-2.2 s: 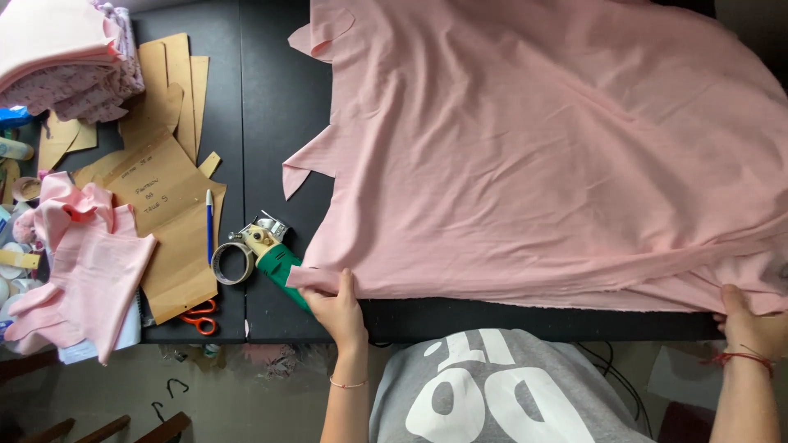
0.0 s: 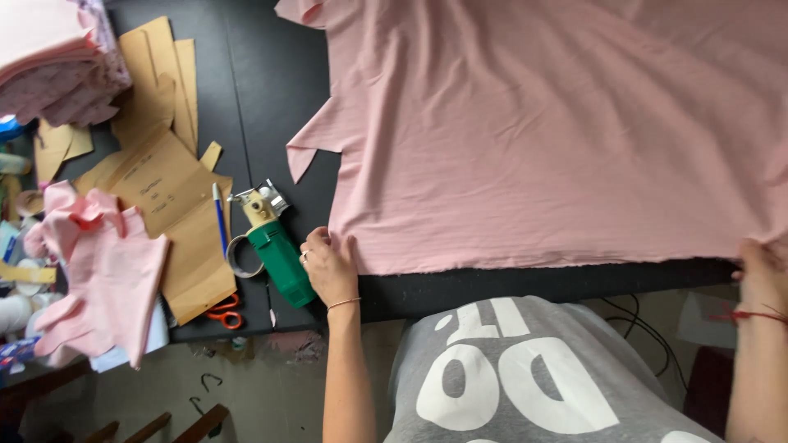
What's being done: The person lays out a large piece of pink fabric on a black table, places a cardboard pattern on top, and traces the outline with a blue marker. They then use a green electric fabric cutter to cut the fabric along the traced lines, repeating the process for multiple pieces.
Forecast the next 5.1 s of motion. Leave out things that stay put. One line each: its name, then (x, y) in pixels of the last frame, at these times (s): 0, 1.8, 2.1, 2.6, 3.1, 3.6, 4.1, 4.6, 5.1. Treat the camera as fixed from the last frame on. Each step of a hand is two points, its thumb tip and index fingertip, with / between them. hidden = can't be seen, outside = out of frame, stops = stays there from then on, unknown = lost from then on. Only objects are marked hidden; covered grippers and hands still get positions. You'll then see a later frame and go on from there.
large pink fabric sheet: (554, 129) (539, 109) (532, 117) (529, 107) (460, 76) stops
cardboard trouser pattern: (172, 221) (172, 221) (172, 221) (172, 221) (172, 221) (172, 221) (172, 221) (169, 218) (313, 226)
blue pen with white cap: (220, 219) (220, 219) (220, 219) (220, 219) (220, 219) (220, 219) (229, 221) (198, 221) (501, 188)
left hand: (350, 239)/(325, 231) (376, 236)/(369, 260) (375, 263)/(370, 261) (356, 264)/(349, 235) (355, 145)/(327, 129) (337, 307)/(334, 288) (178, 315)/(151, 324) (176, 288)/(180, 282) (265, 278)/(280, 245)
right hand: (733, 243)/(743, 235) outside/(784, 206) (784, 223)/(785, 218) (777, 242)/outside (509, 157)/(514, 122) (400, 277)/(381, 270) (224, 237)/(215, 240) (143, 240)/(142, 240) (494, 172)/(481, 176)

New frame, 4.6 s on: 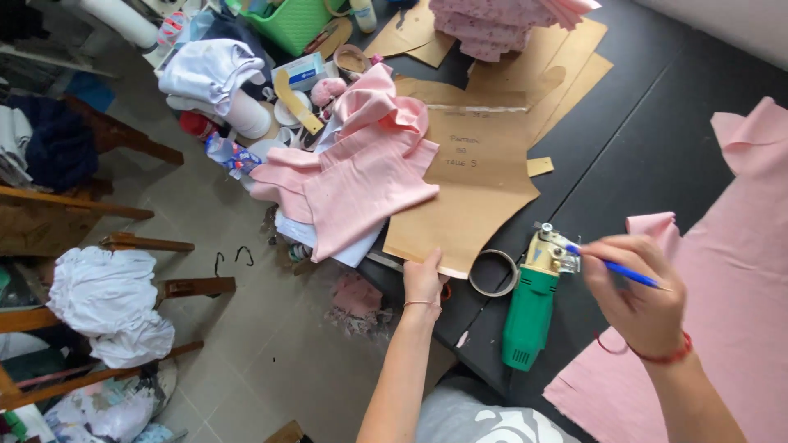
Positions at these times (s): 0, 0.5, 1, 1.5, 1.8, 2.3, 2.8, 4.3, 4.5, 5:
cardboard trouser pattern: (465, 178) (710, 369) outside (762, 428) (758, 422) (756, 416) (758, 417) (764, 406) stops
blue pen with white cap: (612, 266) outside outside outside outside outside outside (713, 360) (692, 324) (681, 295)
left hand: (439, 249)/(435, 240) (685, 403)/(691, 370) (756, 435)/(752, 413) (639, 365)/(633, 349) (642, 356)/(636, 348) (640, 344)/(626, 334) (651, 358)/(667, 363) (699, 421)/(707, 368) (702, 421)/(691, 373) (701, 416)/(708, 364)
right hand: (590, 256)/(588, 254) outside outside outside outside outside outside (731, 367)/(738, 342) (663, 335)/(658, 330) (656, 311)/(654, 302)

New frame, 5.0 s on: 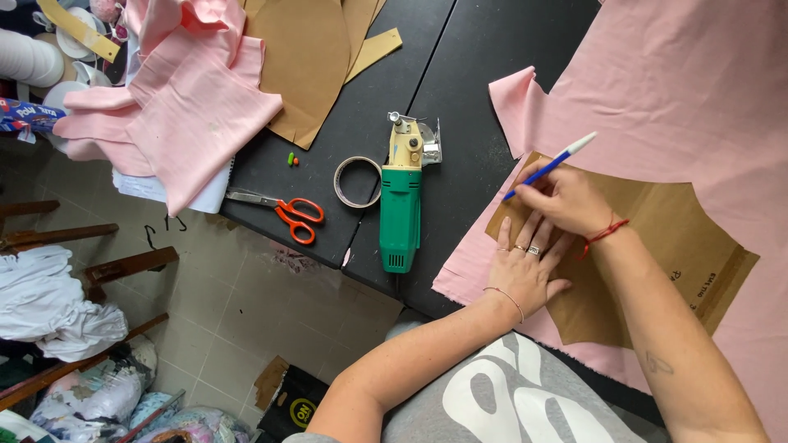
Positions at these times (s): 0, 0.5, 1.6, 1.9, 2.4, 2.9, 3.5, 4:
blue pen with white cap: (549, 167) (600, 159) (775, 258) outside (750, 395) (677, 379) (772, 390) (607, 315)
left hand: (570, 282)/(572, 232) (573, 285)/(580, 229) (666, 311)/(709, 261) (683, 311)/(703, 286) (685, 359)/(743, 307) (619, 332)/(640, 317) (591, 344)/(624, 316) (508, 235)/(516, 238)
right hand: (515, 191)/(514, 182) (567, 155)/(570, 150) (764, 237)/(766, 232) outside (760, 374)/(773, 367) (654, 377)/(654, 366) (730, 385)/(730, 382) (591, 306)/(579, 296)

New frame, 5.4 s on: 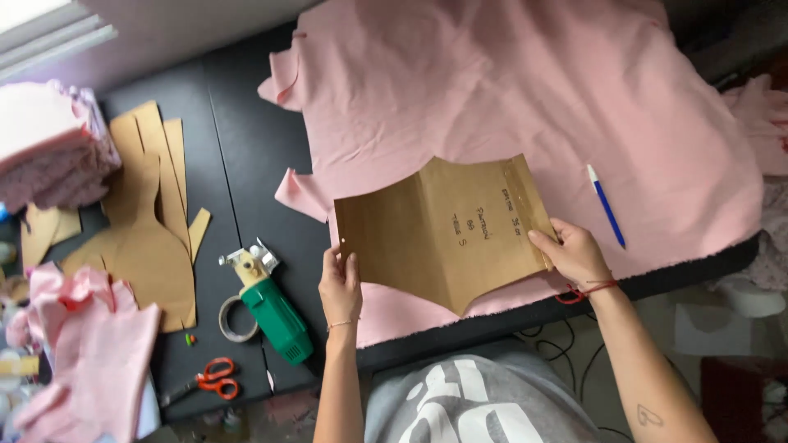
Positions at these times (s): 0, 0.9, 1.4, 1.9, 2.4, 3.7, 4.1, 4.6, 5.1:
cardboard trouser pattern: (446, 234) outside outside outside (165, 301) (166, 288) stops
green electric fabric cutter: (268, 303) (268, 303) (268, 303) (268, 303) hidden (452, 397) (445, 376) (454, 344) (476, 321)
left hand: (354, 259)/(347, 250) outside (407, 437)/(421, 422) outside/(385, 407) (119, 393)/(109, 380) (424, 319)/(433, 321) (421, 313)/(428, 318) (420, 309)/(427, 313) (420, 306)/(425, 311)
right hand: (538, 237)/(536, 235) outside outside outside (243, 377)/(248, 344) (426, 391)/(458, 385) (421, 361)/(447, 363) (440, 320)/(460, 330) (465, 295)/(477, 302)

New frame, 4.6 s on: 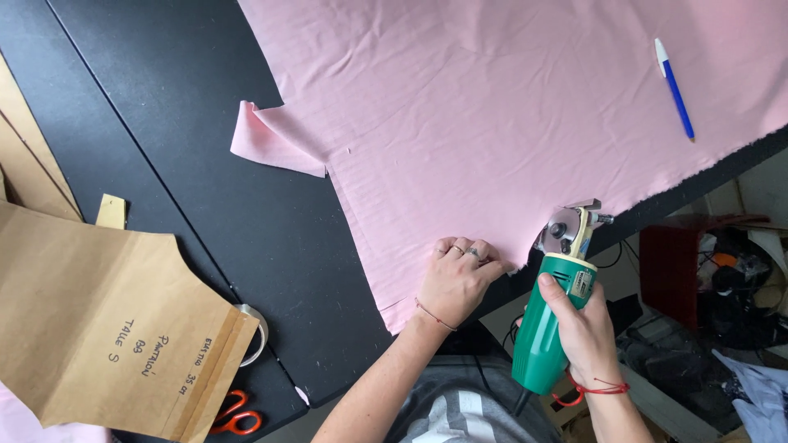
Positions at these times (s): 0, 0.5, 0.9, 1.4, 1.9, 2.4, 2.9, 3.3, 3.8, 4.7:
green electric fabric cutter: (557, 298) (579, 264) (607, 239) (669, 238) (700, 216) (688, 160) (665, 90) (687, 39) outside (559, 31)
left hand: (498, 263)/(509, 267) (500, 261)/(507, 265) (500, 261)/(507, 264) (527, 267)/(509, 273) (616, 192)/(627, 172) (619, 190)/(626, 177) (615, 188)/(624, 177) (546, 108)/(552, 93) (539, 99)/(550, 85) (535, 98)/(541, 91)
right hand: (543, 276)/(558, 279) (569, 237)/(572, 240) (599, 209)/(593, 223) (648, 233)/(649, 230) (687, 219)/(684, 198) (679, 161)/(675, 137) (648, 88)/(646, 78) (674, 60)/(662, 30) (678, 19)/outside (555, 50)/(532, 24)

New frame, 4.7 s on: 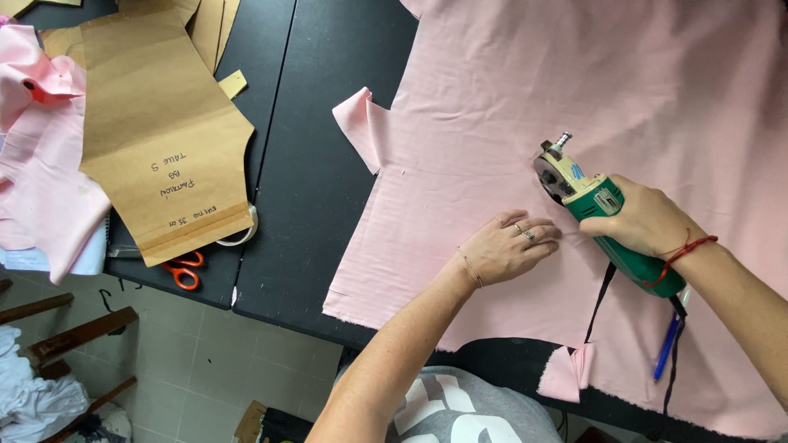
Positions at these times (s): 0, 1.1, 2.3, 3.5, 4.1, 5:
green electric fabric cutter: (606, 218) (556, 157) (412, 152) (510, 403) (478, 377) (392, 289)
left hand: (547, 245)/(556, 245) (492, 234)/(501, 209) (497, 231)/(502, 213) (400, 359)/(403, 360) (400, 355)/(413, 357) (378, 337)/(390, 340)
right hand: (586, 227)/(590, 197) (573, 187)/(547, 160) (416, 187)/(415, 152) (496, 427)/(511, 387) (462, 396)/(476, 356) (382, 311)/(395, 288)

